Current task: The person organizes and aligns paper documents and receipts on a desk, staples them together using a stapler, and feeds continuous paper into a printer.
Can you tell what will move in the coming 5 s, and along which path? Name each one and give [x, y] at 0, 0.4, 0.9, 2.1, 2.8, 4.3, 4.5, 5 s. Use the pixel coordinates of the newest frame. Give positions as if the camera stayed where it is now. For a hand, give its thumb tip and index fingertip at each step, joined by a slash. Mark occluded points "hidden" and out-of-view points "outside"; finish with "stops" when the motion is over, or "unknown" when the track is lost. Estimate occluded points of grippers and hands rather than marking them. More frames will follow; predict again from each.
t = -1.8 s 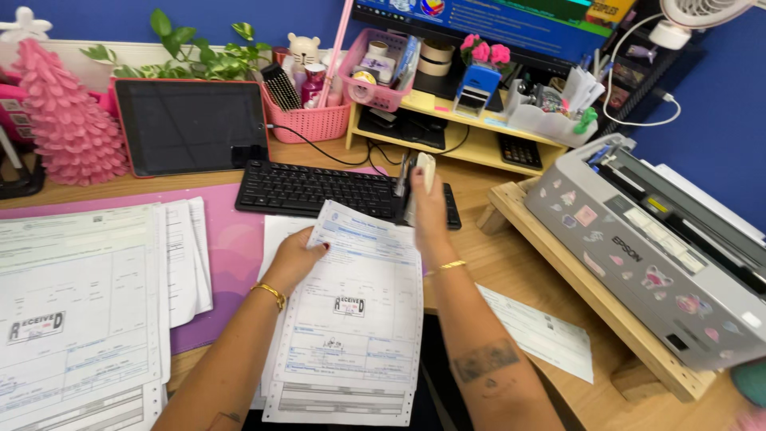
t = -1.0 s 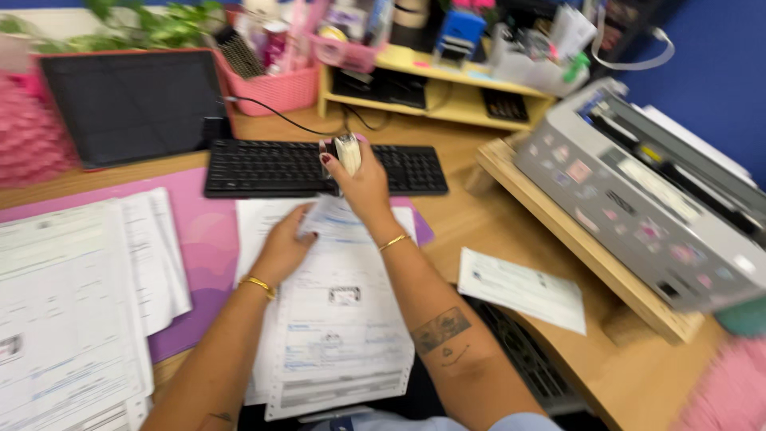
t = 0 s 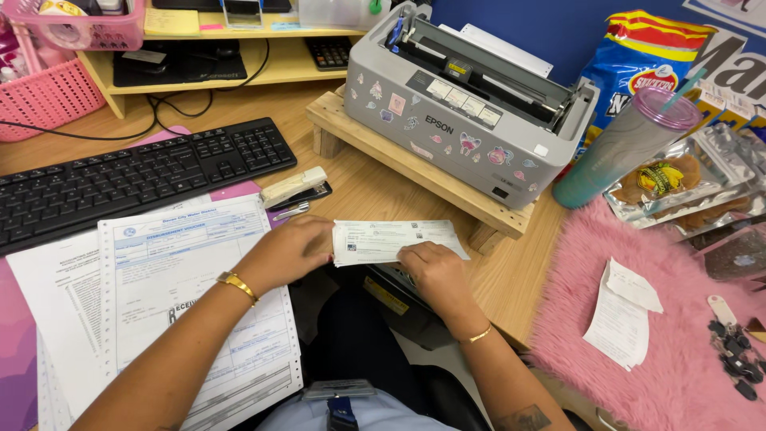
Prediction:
cream and black stapler: [296, 192] [296, 192] [296, 192] [296, 192] [296, 192] outside outside outside
long stamped voucher with grey stripes: [197, 317] [197, 317] [197, 317] [197, 317] [173, 332] [92, 363] [66, 362] [15, 379]
pale green check: [397, 241] [384, 208] [250, 224] [199, 211] [198, 223] [132, 248] [124, 249] [105, 250]
left hand: [329, 259]/[334, 224] [320, 227]/[325, 216] [205, 239]/[214, 214] [122, 257]/[113, 236] [87, 256]/[89, 240] [92, 266]/[96, 251] [89, 265]/[93, 250] [105, 294]/[101, 276]
right hand: [408, 261]/[403, 254] [413, 234]/[414, 230] [269, 256]/[266, 207] [241, 205]/[231, 195] [243, 215]/[235, 207] outside/[6, 236] outside/[25, 242] outside/[21, 245]

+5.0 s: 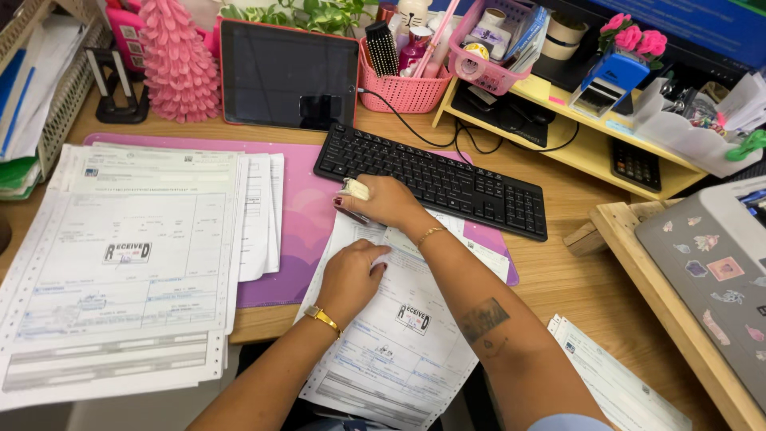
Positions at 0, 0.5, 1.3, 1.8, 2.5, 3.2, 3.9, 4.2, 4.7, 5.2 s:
cream and black stapler: [356, 195] [342, 174] [215, 236] [429, 254] [245, 231] [314, 235] [385, 231] [375, 226] [396, 220] [384, 206]
long stamped voucher with grey stripes: [401, 326] [386, 309] [128, 284] [218, 222] stops
pale green check: [405, 236] [414, 218] [175, 168] [157, 162] stops
white checklist sheet with barcode: [332, 254] [332, 254] [332, 254] [394, 298] [181, 259] [111, 290] stops
left hand: [383, 265]/[389, 250] [352, 254]/[361, 227] [165, 210]/[168, 209] [349, 207]/[369, 185] [127, 165]/[117, 137] [271, 186]/[276, 145] [357, 233]/[349, 203] [356, 232]/[349, 203] [355, 241]/[348, 210] [360, 245]/[347, 209]
right hand: [338, 199]/[357, 195] [319, 173]/[330, 170] [204, 210]/[200, 220] [429, 230]/[422, 239] [220, 210]/[218, 214] [298, 224]/[304, 210] [373, 212]/[387, 213] [367, 205]/[394, 183] [399, 196]/[398, 201] [388, 185]/[395, 194]

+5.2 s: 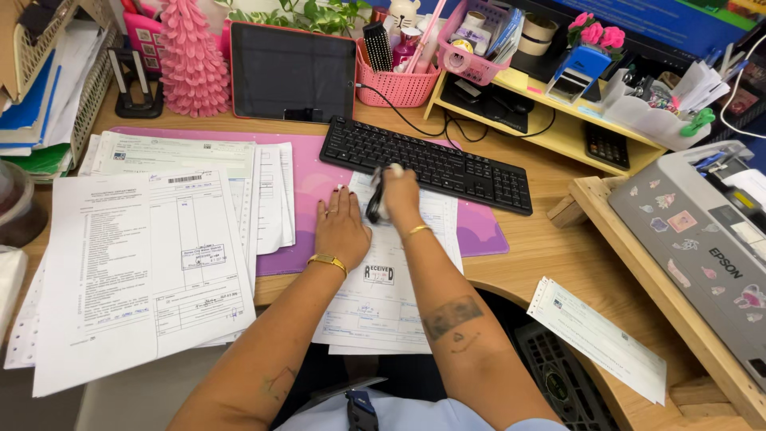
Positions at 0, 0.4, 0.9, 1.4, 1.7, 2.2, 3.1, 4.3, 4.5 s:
cream and black stapler: [381, 194] [510, 256] stops
blue-printed voucher with RECEIVED stamp: [748, 189] [748, 189] [748, 189] [748, 189] [748, 189] [748, 189] [748, 189] [600, 112] [432, 162]
left hand: [364, 225]/[351, 193] [366, 228]/[362, 197] [364, 222]/[355, 190] [363, 224]/[354, 191] [358, 224]/[353, 191] [364, 226]/[361, 195] [503, 310]/[528, 281] [543, 60]/[541, 76] [380, 165]/[388, 149]
right hand: [385, 172]/[392, 180] [495, 236]/[507, 223] [366, 192]/[372, 192] [369, 188]/[370, 188] [364, 188]/[365, 188] [425, 209]/[427, 214] [612, 190]/[644, 162] [612, 193]/[595, 163] [479, 234]/[447, 216]

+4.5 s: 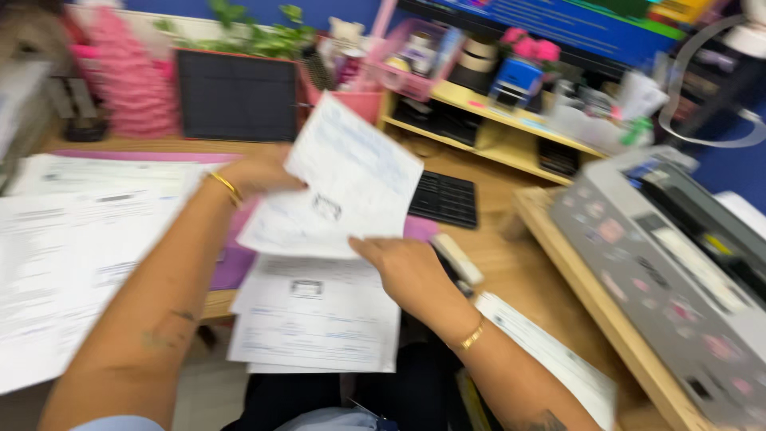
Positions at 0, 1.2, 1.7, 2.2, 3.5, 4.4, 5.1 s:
blue-printed voucher with RECEIVED stamp: [335, 186] [25, 252] [65, 252] stops
perforated voucher with RECEIVED stamp: [314, 293] [314, 293] [325, 283] [315, 279] [323, 253] [317, 289] [329, 174]
left hand: [306, 187]/[319, 171] [133, 250]/[141, 232] [260, 358]/[285, 322] [256, 362]/[272, 324] [257, 268]/[261, 241] [245, 303]/[274, 287] [276, 193]/[280, 186]
right hand: [387, 259]/[355, 240] [206, 286]/[199, 240] [313, 296]/[315, 265] [346, 343]/[335, 336] [371, 265]/[367, 260] [349, 320]/[338, 303] [389, 186]/[385, 184]

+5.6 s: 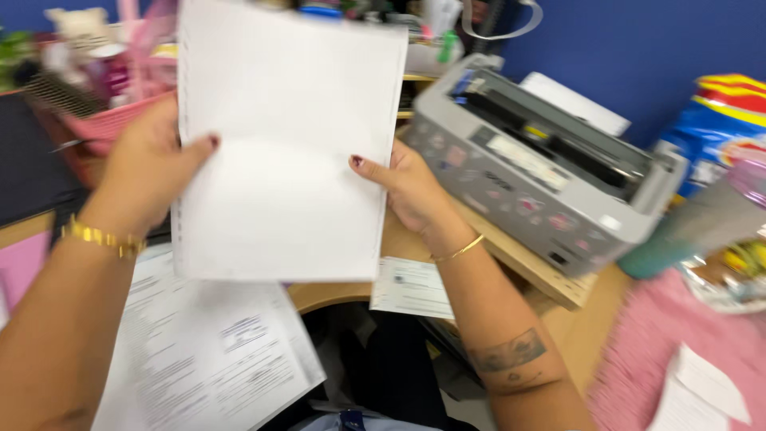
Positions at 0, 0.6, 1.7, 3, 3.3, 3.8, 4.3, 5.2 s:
perforated voucher with RECEIVED stamp: [285, 144] outside [586, 52] [568, 65] [582, 56] [569, 63] [547, 70] [547, 70]
left hand: [218, 140]/[222, 107] outside [524, 62]/[510, 28] [601, 110]/[552, 102] [615, 119]/[597, 85] [604, 213]/[647, 194] [512, 236]/[563, 175] [146, 289]/[131, 261]
right hand: [360, 163]/[354, 151] [646, 59]/[655, 41] [607, 110]/[650, 81] [672, 165]/[677, 146] [694, 156]/[669, 170] [672, 150]/[650, 186] [696, 121]/[736, 138] [202, 239]/[190, 224]

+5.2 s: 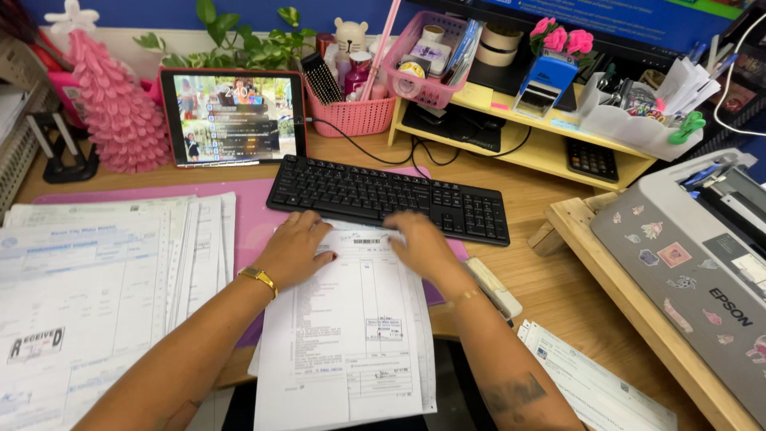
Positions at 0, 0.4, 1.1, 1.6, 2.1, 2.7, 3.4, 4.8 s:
blue-printed voucher with RECEIVED stamp: [60, 329] [60, 329] [60, 329] [60, 329] [93, 333] [55, 357] [10, 235] [331, 372]
black keyboard: [388, 200] [391, 200] [389, 196] [370, 235] stops
left hand: [333, 260]/[330, 233] [333, 244]/[325, 208] [314, 204]/[292, 164] [51, 238]/[54, 231] [25, 246]/[22, 239] [36, 360]/outside outside [316, 293]/[336, 281]
right hand: [390, 239]/[386, 222] [391, 187]/[399, 172] [471, 246]/[498, 215] [234, 275]/[230, 224] [148, 393]/[114, 330] [131, 401]/[93, 334] [143, 236]/[136, 204] [366, 266]/[358, 255]

